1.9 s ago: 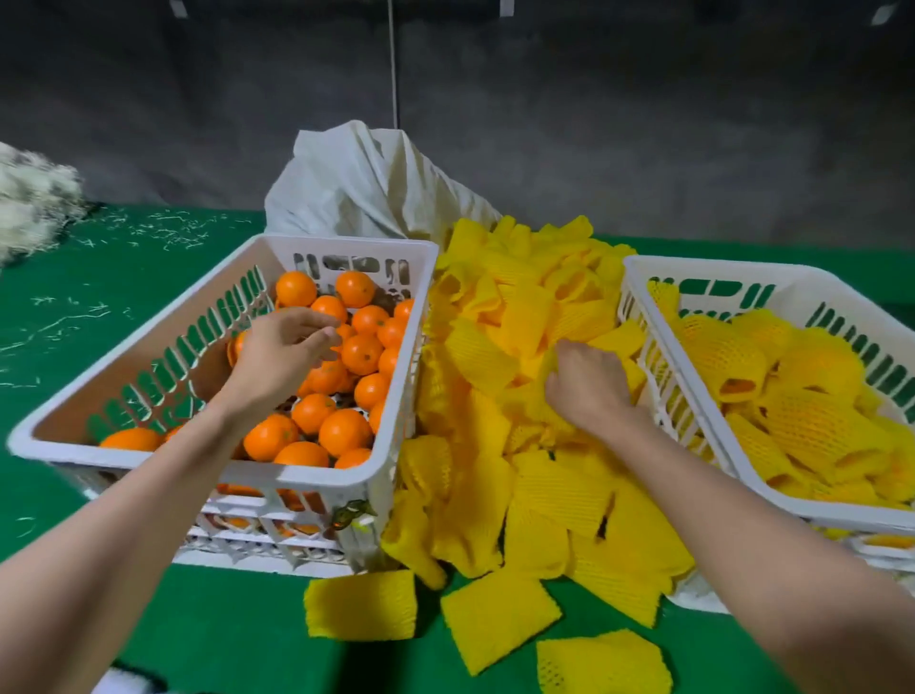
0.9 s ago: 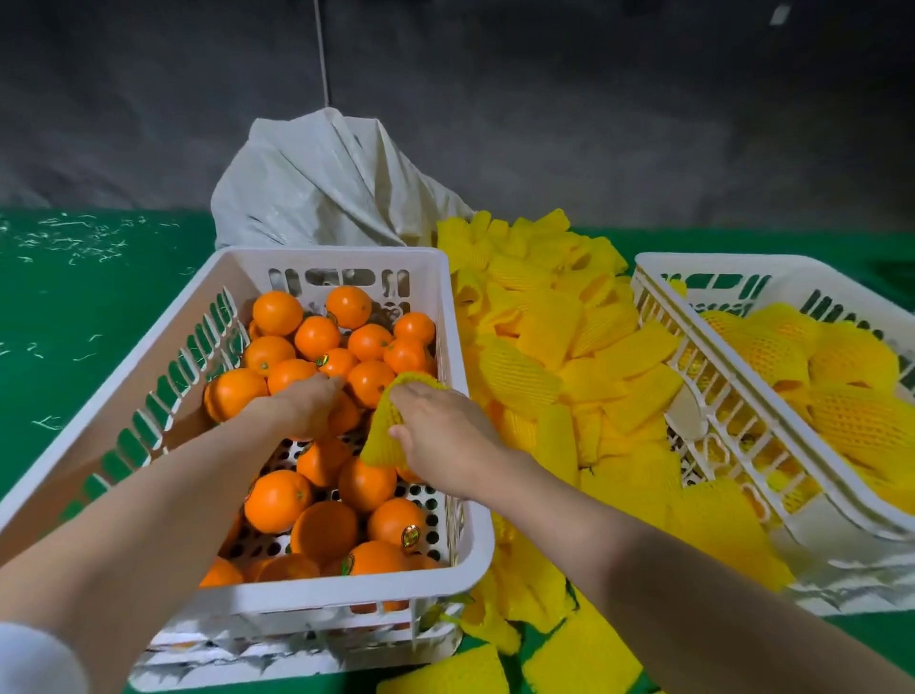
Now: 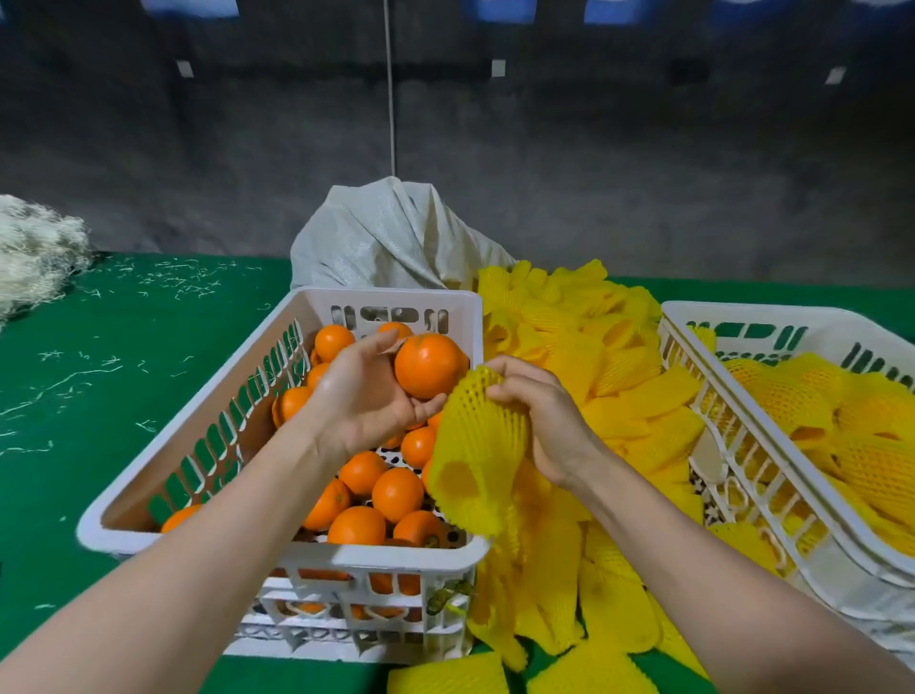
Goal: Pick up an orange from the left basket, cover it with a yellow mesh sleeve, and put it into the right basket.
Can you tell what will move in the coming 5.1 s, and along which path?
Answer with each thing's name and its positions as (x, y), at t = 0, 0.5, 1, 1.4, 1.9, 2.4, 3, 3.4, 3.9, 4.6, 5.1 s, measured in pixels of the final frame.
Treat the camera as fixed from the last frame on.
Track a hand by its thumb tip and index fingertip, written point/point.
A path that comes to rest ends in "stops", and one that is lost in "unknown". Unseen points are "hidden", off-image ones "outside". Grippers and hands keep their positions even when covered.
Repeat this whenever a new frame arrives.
orange: (430, 366) (550, 400) (615, 438) (653, 459) (637, 465) (626, 461) (628, 465) (635, 470) (644, 481) (746, 423) (894, 457)
yellow mesh sleeve: (478, 451) (629, 490) (700, 488) (704, 475) (668, 470) (656, 463) (659, 466) (661, 468) (668, 485) (799, 434) outside
left hand: (406, 328)/(439, 335) (557, 377)/(556, 359) (632, 424)/(624, 401) (616, 402)/(651, 420) (606, 415)/(651, 442) (596, 404)/(622, 418) (594, 403)/(602, 453) (605, 400)/(617, 438) (659, 427)/(663, 448) (663, 385)/(703, 393) (860, 450)/(879, 446)
right hand: (484, 395)/(475, 386) (621, 423)/(616, 422) (647, 425)/(644, 421) (657, 402)/(664, 405) (660, 400)/(661, 421) (649, 426)/(627, 438) (658, 426)/(605, 434) (655, 426)/(627, 431) (663, 420)/(669, 444) (706, 428)/(738, 383) (867, 475)/(864, 429)

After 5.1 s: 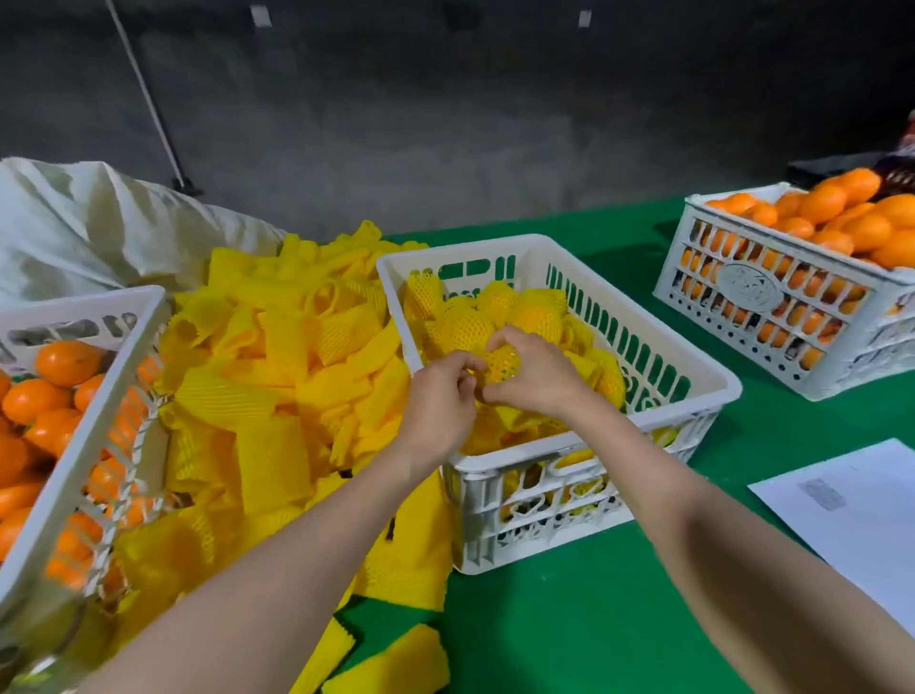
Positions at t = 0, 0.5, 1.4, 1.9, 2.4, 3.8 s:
yellow mesh sleeve: (500, 366) hidden hidden hidden hidden (476, 426)
orange: hidden hidden hidden (22, 436) (72, 419) (215, 415)
yellow mesh sleeve: hidden hidden (212, 418) outside outside (293, 447)
left hand: (465, 369)/(484, 361) (346, 341)/(359, 334) outside (18, 434)/(28, 417) (64, 424)/(64, 398) (173, 384)/(243, 389)
right hand: (480, 389)/(482, 347) (464, 385)/(457, 359) (208, 392)/(210, 374) outside outside (249, 376)/(252, 402)

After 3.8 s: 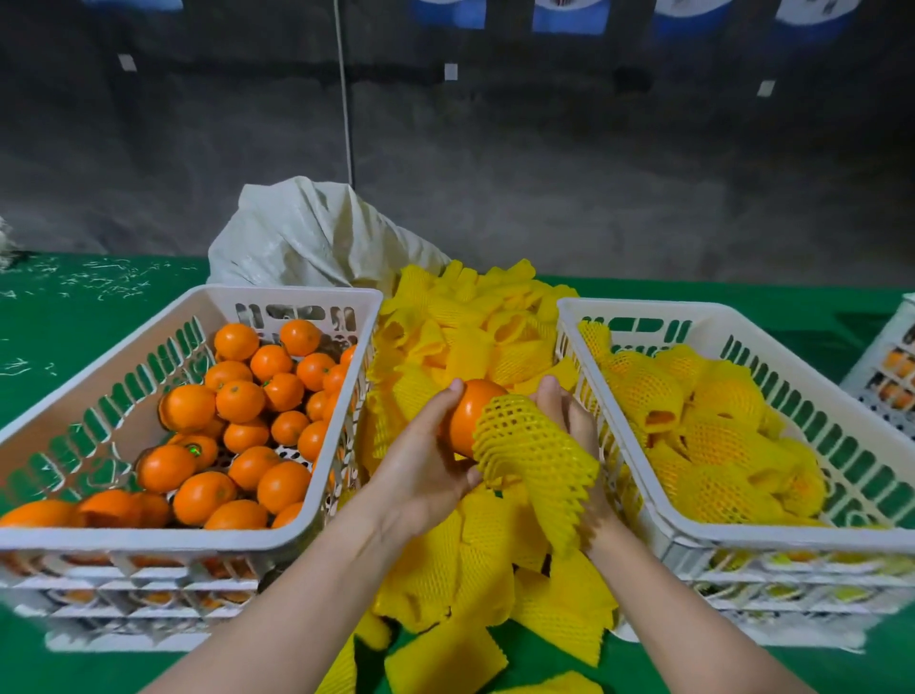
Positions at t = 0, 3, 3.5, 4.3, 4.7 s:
orange: (478, 416) (509, 440) (494, 448) (713, 378) hidden
yellow mesh sleeve: (536, 462) (507, 432) (491, 448) (706, 381) (774, 412)
left hand: (467, 384)/(490, 398) (470, 387)/(490, 413) (476, 405)/(487, 429) (661, 419)/(675, 426) (730, 478)/(714, 446)
right hand: (513, 391)/(506, 413) (530, 396)/(507, 403) (513, 456)/(524, 387) (675, 385)/(714, 348) (756, 413)/(776, 385)

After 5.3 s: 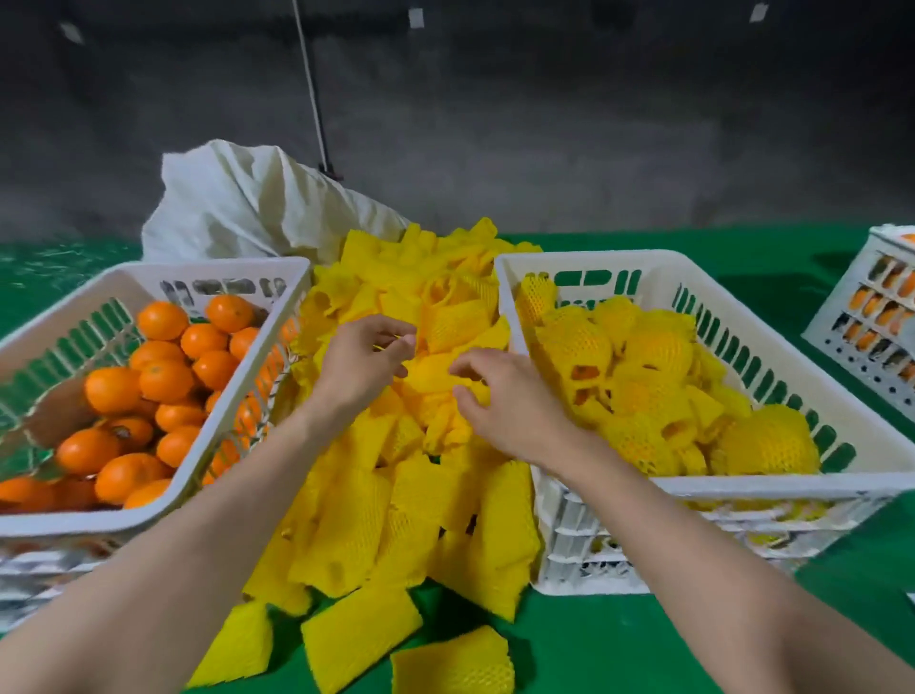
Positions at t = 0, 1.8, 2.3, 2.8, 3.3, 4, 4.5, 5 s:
orange: (89, 451) hidden hidden (207, 326) (273, 357) (332, 381) (354, 384) (385, 413)
yellow mesh sleeve: hidden (20, 398) (17, 417) (5, 391) (208, 378) (262, 390) (296, 388) (329, 417)
right hand: (451, 382)/(448, 366) (136, 365)/(146, 362) (131, 381)/(108, 374) (154, 304)/(120, 293) (286, 316)/(261, 314) (344, 314)/(353, 338) (370, 359)/(343, 371) (408, 358)/(361, 374)

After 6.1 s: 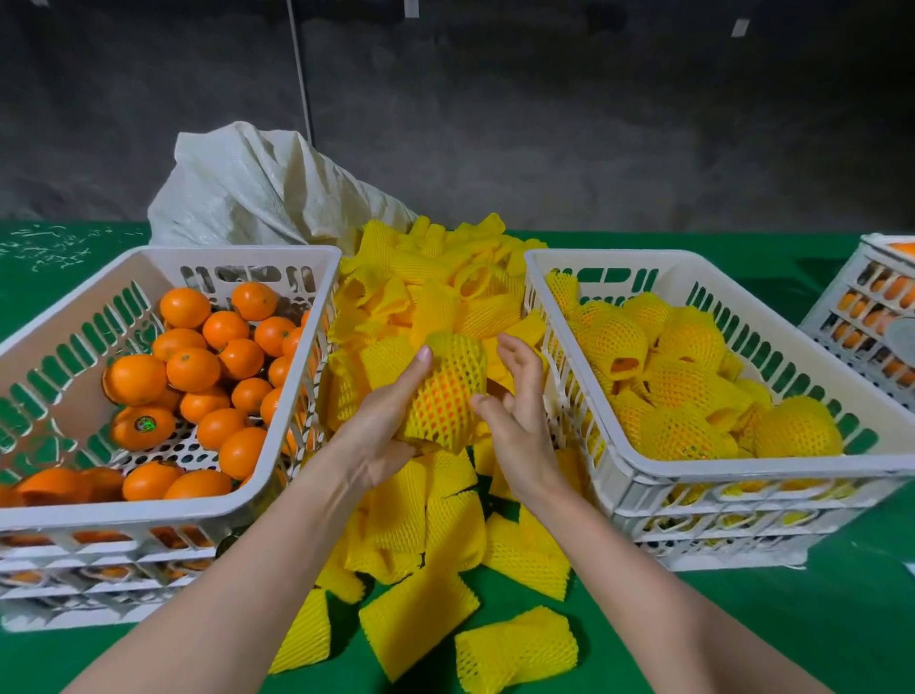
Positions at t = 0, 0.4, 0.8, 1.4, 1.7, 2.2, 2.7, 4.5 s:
orange: (446, 396) (478, 379) (589, 365) (741, 287) (683, 284) hidden hidden hidden
yellow mesh sleeve: (446, 392) (488, 377) (610, 369) (753, 284) (696, 281) (717, 294) (749, 315) hidden
left hand: (431, 352)/(457, 365) (452, 346)/(480, 348) (512, 342)/(543, 355) (693, 423)/(669, 396) (670, 427)/(662, 405) (680, 425)/(665, 399) (502, 327)/(508, 326) unknown
right hand: (475, 391)/(489, 337) (451, 385)/(469, 325) (557, 372)/(594, 312) (710, 288)/(762, 265) (662, 289)/(692, 256) (666, 300)/(690, 297) (509, 281)/(504, 280) (224, 326)/(212, 337)

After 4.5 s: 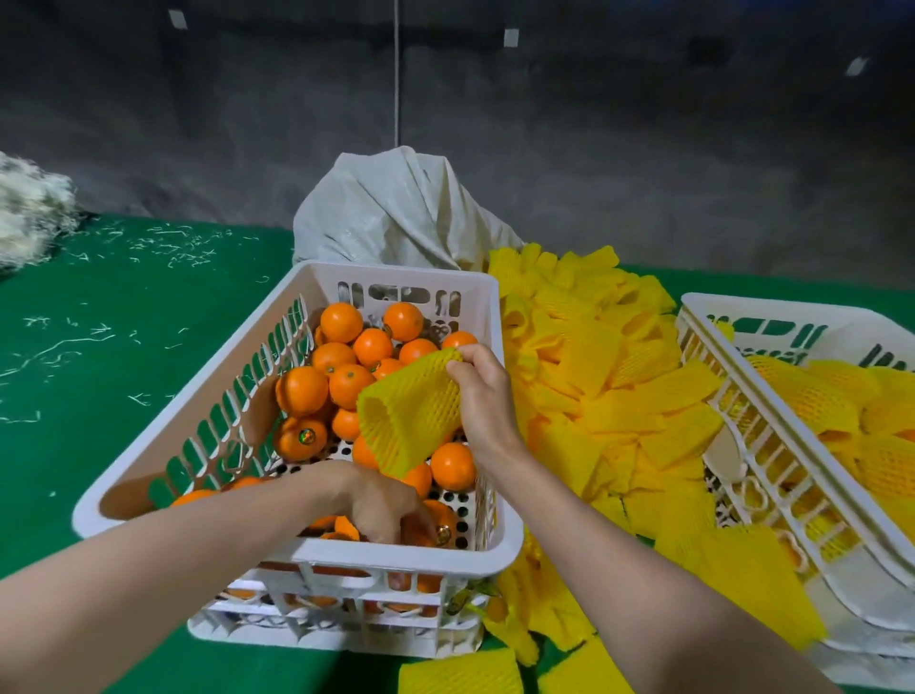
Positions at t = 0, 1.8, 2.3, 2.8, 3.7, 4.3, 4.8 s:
orange: hidden (430, 361) (423, 371) (416, 380) (447, 384) (447, 388) (566, 410)
yellow mesh sleeve: (410, 411) (447, 393) (435, 387) (423, 381) (448, 387) (447, 385) (568, 402)
right hand: (446, 359)/(444, 371) (456, 371)/(464, 383) unknown

